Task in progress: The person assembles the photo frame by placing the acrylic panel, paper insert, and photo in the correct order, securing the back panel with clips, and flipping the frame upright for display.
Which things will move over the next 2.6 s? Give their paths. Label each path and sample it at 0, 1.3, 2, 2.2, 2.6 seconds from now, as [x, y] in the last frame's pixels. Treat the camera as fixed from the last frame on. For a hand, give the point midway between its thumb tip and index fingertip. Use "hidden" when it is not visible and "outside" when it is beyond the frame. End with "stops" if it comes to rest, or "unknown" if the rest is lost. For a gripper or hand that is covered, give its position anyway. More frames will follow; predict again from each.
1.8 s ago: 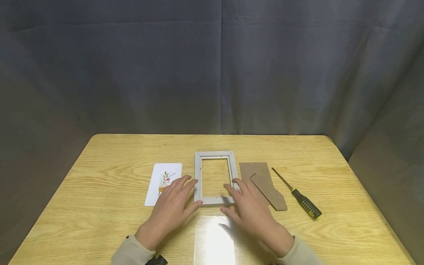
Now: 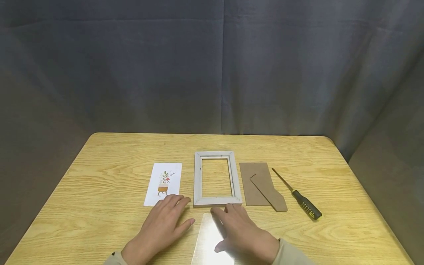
clear acrylic panel: [216, 241] [230, 216] [234, 193] [235, 188] [235, 181]
left hand: [194, 205] [204, 200] [204, 187] stops
right hand: [213, 226] [231, 190] [238, 169] [240, 165] [244, 159]

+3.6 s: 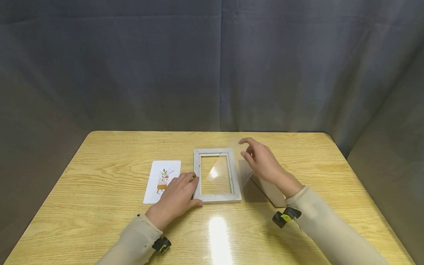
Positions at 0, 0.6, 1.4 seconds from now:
clear acrylic panel: [229, 166] [226, 162] [220, 166]
right hand: [239, 147] [233, 144] [226, 146]

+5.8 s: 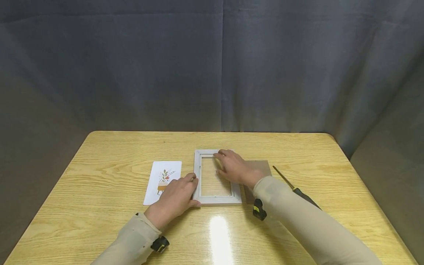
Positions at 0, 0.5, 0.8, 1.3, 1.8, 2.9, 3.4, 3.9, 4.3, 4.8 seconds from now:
left hand: [201, 190] [201, 189] [201, 189] [201, 188] [200, 187] [192, 181] [192, 180] [190, 180] [191, 180] [201, 190]
right hand: [216, 161] [215, 162] [216, 163] [218, 164] [218, 166] [229, 167] [233, 170] [231, 171] [226, 165] [223, 165]

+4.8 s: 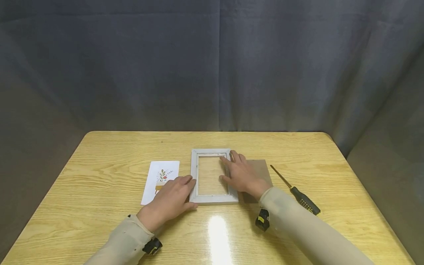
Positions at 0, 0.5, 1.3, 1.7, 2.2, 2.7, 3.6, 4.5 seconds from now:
white paper photo with flower print: [160, 182] [160, 182] [160, 182] [160, 182] [160, 182] [160, 182] [160, 182] [170, 171]
left hand: [199, 190] [198, 190] [193, 183] [188, 181] [179, 178] [177, 179] [175, 179] [169, 170]
right hand: [220, 165] [220, 166] [229, 163] [228, 164] [227, 166] stops

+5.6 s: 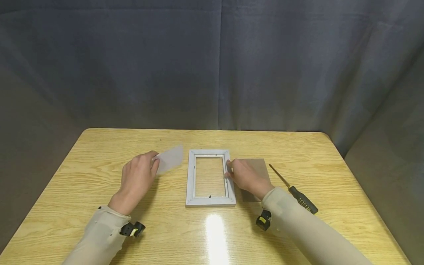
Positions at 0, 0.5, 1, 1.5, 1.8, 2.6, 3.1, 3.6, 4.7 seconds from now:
white paper photo with flower print: [166, 160] [172, 155] [178, 159] [183, 159] [186, 157] [196, 162] [202, 165] [206, 169] [209, 172]
left hand: [163, 155] [166, 153] [172, 154] [177, 155] [180, 153] [191, 155] [195, 158] [200, 161] [203, 165]

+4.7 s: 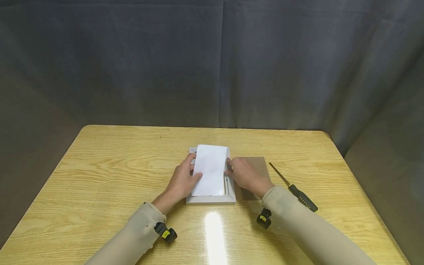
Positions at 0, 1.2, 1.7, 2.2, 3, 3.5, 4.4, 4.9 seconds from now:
left hand: [203, 163] [205, 158] [207, 162] [206, 169] [206, 170] [209, 170] [218, 172] [221, 173]
right hand: [226, 165] [226, 165] [226, 166] [226, 166] [226, 167] [226, 165] [234, 161] [245, 161]

